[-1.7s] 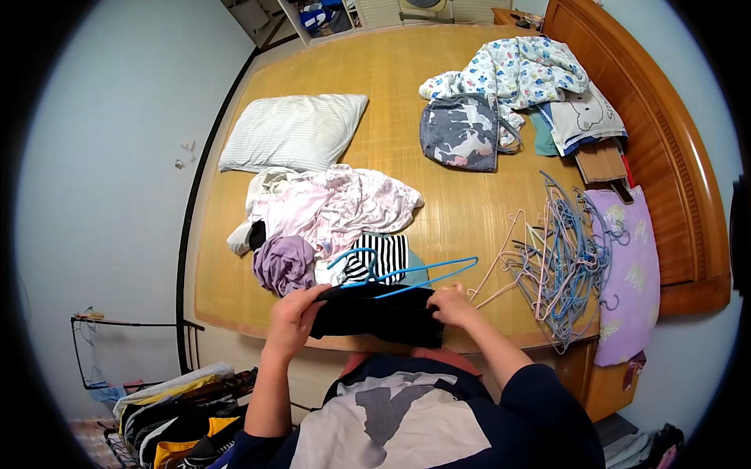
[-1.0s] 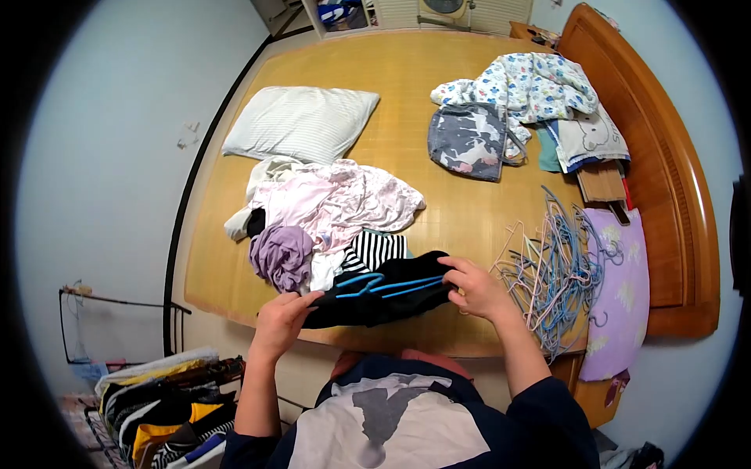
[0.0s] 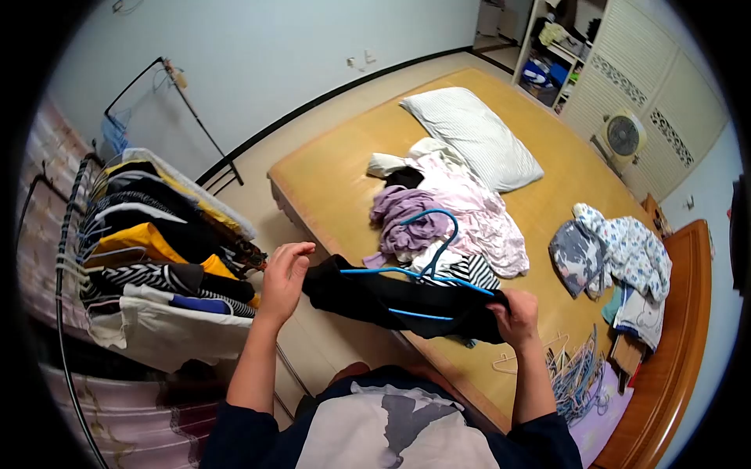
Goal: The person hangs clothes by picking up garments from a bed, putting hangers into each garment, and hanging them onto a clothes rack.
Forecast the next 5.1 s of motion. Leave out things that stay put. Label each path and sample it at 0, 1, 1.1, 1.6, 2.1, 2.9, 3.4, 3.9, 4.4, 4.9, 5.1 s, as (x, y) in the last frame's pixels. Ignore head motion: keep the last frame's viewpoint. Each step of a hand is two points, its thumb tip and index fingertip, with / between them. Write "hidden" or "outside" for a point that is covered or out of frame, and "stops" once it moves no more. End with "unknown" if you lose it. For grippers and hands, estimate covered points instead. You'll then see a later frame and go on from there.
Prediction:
black garment: (401, 305) (310, 309) (309, 318) (271, 369) (175, 370) (159, 346) (153, 332) (174, 328) stops
bright blue hanger: (420, 276) (295, 283) (291, 289) (222, 320) (123, 337) (92, 328) (93, 315) (94, 319) hidden hidden hidden
black and white striped T-shirt: (469, 272) (469, 272) (469, 272) (469, 272) (469, 272) (469, 272) (469, 272) (469, 272) (469, 272) (455, 286) (453, 277)
left hand: (308, 256)/(312, 251) (233, 315)/(234, 316) (230, 323)/(234, 328) (175, 376)/(170, 370) (112, 399)/(109, 393) (131, 357)/(119, 362) (142, 343)/(126, 346) (188, 340)/(168, 345) (275, 300)/(260, 286) (344, 298)/(334, 279) (366, 302)/(363, 289)
right hand: (485, 304)/(494, 296) (394, 274)/(390, 256) (391, 283)/(392, 272) (308, 297)/(307, 286) (168, 328)/(164, 314) (127, 323)/(128, 311) (128, 308)/(131, 293) (272, 279)/(268, 266) (457, 314)/(458, 313) (459, 291)/(463, 293) (461, 273)/(460, 273)

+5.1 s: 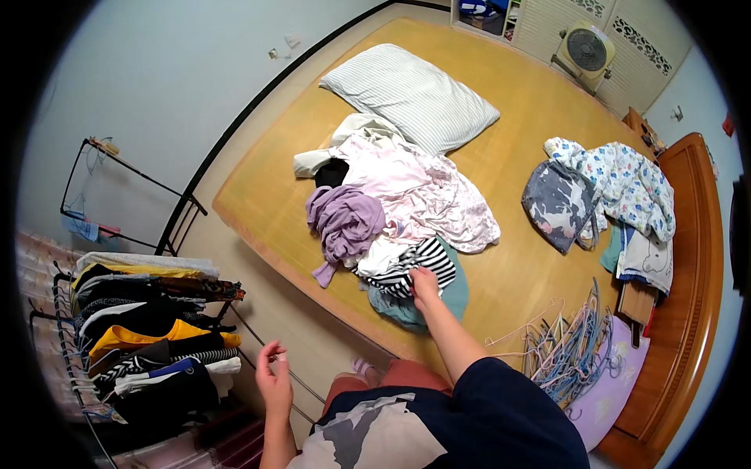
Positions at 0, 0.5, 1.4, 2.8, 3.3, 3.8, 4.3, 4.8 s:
black and white striped T-shirt: (413, 267) (405, 250) (378, 319) (443, 312) (442, 318) (444, 323) (466, 335) (473, 337)
white T-shirt with dark lettering: (381, 254) (375, 235) (468, 272) stops
left hand: (283, 357)/(279, 344) (315, 340)/(315, 323) (353, 317)/(370, 278) (441, 368)/(462, 361) (426, 304)/(438, 283) (415, 275)/(426, 278) (443, 310)/(439, 302) (458, 320)/(458, 313)
right hand: (410, 271)/(410, 271) (426, 232)/(424, 215) (368, 296)/(350, 277) (468, 334)/(464, 320) (464, 375)/(452, 355) (467, 380)/(453, 365) (508, 337)/(506, 331) (516, 349)/(514, 349)

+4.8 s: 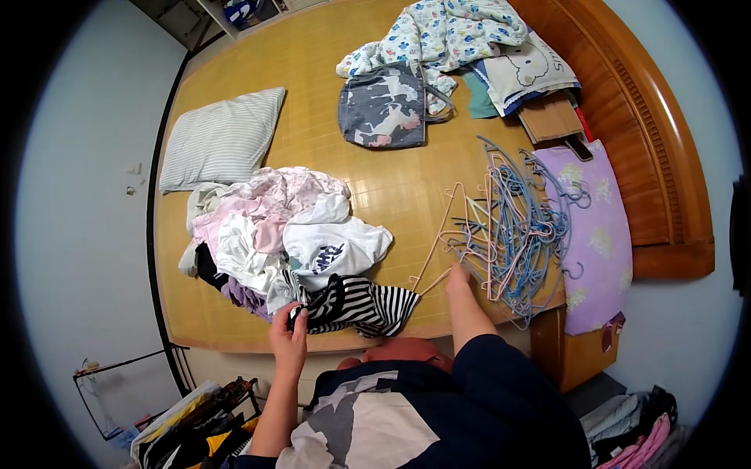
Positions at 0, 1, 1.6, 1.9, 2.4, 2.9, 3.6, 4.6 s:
black and white striped T-shirt: (352, 306) (335, 309) (329, 316) (304, 313) (309, 328) (319, 318) (328, 312) (343, 308)
pink hanger: (448, 244) (436, 271) (339, 321) (323, 313) (303, 319) (299, 299) (326, 310) (332, 315)
left hand: (302, 312)/(300, 306) (285, 309)/(280, 297) (287, 310)/(271, 287) (323, 319)/(309, 296) (279, 328)/(273, 325) (272, 336)/(270, 332) (283, 350)/(281, 344) (288, 349)/(286, 343)
right hand: (451, 263)/(451, 264) (446, 264)/(442, 266) (375, 323)/(366, 316) (340, 318)/(334, 309) (325, 316)/(318, 310) (351, 319)/(350, 318) (376, 263)/(369, 261) (402, 252)/(400, 246)

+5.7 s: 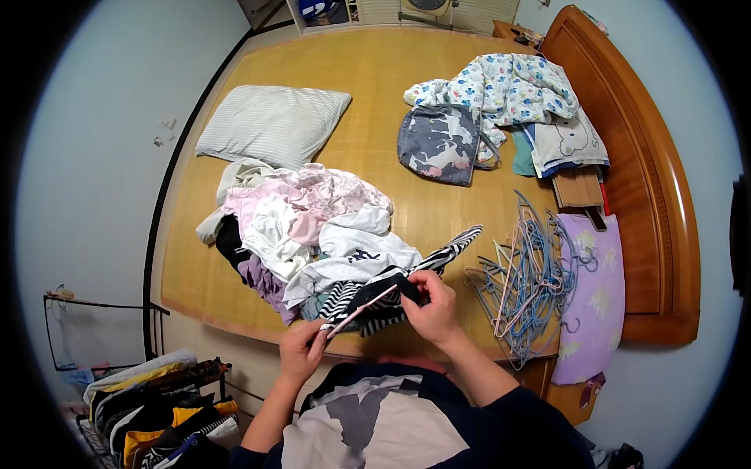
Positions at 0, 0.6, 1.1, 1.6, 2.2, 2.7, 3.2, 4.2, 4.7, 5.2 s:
black and white striped T-shirt: (381, 297) (340, 282) (247, 287) (231, 335) (230, 418) outside outside stops
pink hanger: (375, 300) (207, 297) hidden (96, 400) outside hidden hidden hidden hidden hidden
white T-shirt with dark lettering: (354, 254) (354, 254) (354, 254) (354, 254) (354, 254) (354, 254) (354, 254) (354, 254) (293, 304) (222, 365)
left hand: (324, 331)/(325, 324) (224, 324)/(225, 324) (89, 370)/(75, 361) (129, 418)/(131, 411) outside unknown
right hand: (405, 290)/(412, 281) (379, 221)/(366, 196) (89, 279)/(51, 278) (134, 363)/(126, 356) (160, 446)/(156, 446) outside outside (291, 350)/(291, 347) (345, 290)/(345, 287) (333, 359)/(334, 355)

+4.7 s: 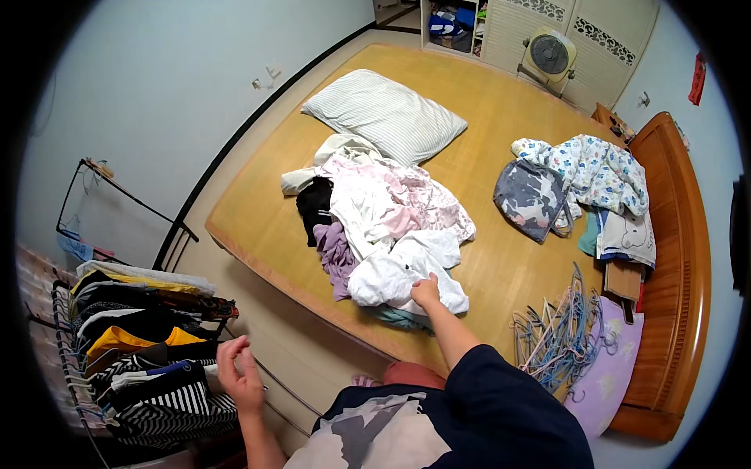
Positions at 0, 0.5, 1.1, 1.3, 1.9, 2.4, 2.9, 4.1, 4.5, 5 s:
white T-shirt with dark lettering: (405, 276) (406, 297) (410, 316) (412, 298) (427, 303) (412, 322) (438, 324) (457, 316) (446, 315) (409, 304)
gray-blue hanger: hidden hidden hidden hidden hidden hidden (587, 310) (587, 308) (589, 293) (560, 264)
left hand: (243, 352)/(241, 342) (329, 322)/(339, 326) (393, 328)/(400, 311) (411, 340)/(418, 320) (425, 336)/(420, 314) (417, 323)/(415, 292) (403, 331)/(402, 324) (426, 319)/(424, 312) (411, 317)/(413, 305) (370, 299)/(365, 288)
right hand: (415, 289)/(413, 287) (406, 341)/(406, 339) (420, 347)/(420, 350) (430, 303)/(428, 299) (422, 319)/(413, 314) (433, 326)/(424, 309) (477, 333)/(480, 323) (568, 327)/(564, 330) (572, 324)/(571, 323) (550, 288)/(547, 289)

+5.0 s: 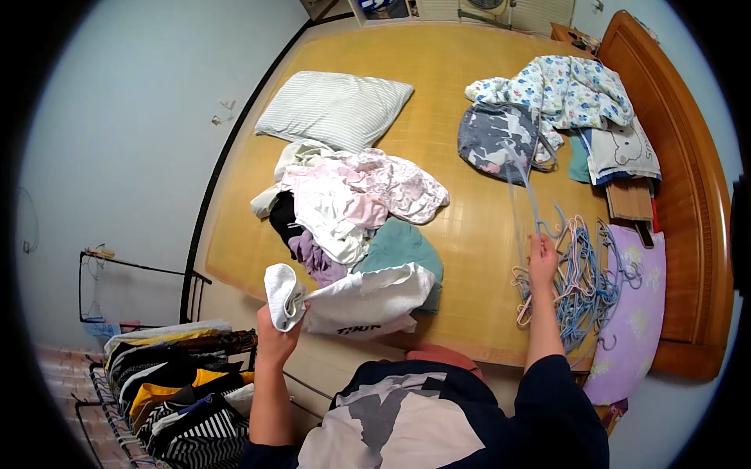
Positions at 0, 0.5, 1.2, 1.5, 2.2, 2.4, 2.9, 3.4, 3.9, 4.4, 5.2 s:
white T-shirt with dark lettering: (352, 303) (301, 308) (251, 366) (227, 354) (187, 373) (199, 355) (202, 388) (205, 396) (249, 387) (254, 374) (227, 392)
gray-blue hanger: (528, 211) (425, 294) (338, 356) (298, 376) (197, 376) (184, 368) (150, 395) (135, 404) (140, 414) (194, 388) (165, 411)
left hand: (307, 308)/(300, 299) (250, 310)/(239, 294) (191, 370)/(185, 324) (119, 355)/(135, 312) (127, 370)/(127, 341) (146, 378)/(110, 376) (192, 371)/(184, 373) (194, 387)/(187, 380) (208, 400)/(199, 393) (222, 402)/(213, 394) (216, 408)/(206, 400)
right hand: (534, 237)/(531, 239) (457, 285)/(453, 283) (382, 306)/(376, 309) (351, 310)/(341, 323) (254, 332)/(254, 336) (231, 332)/(236, 332) (198, 352)/(204, 349) (250, 372)/(241, 371) (280, 322)/(279, 321) (284, 302)/(285, 295) (244, 345)/(228, 335)

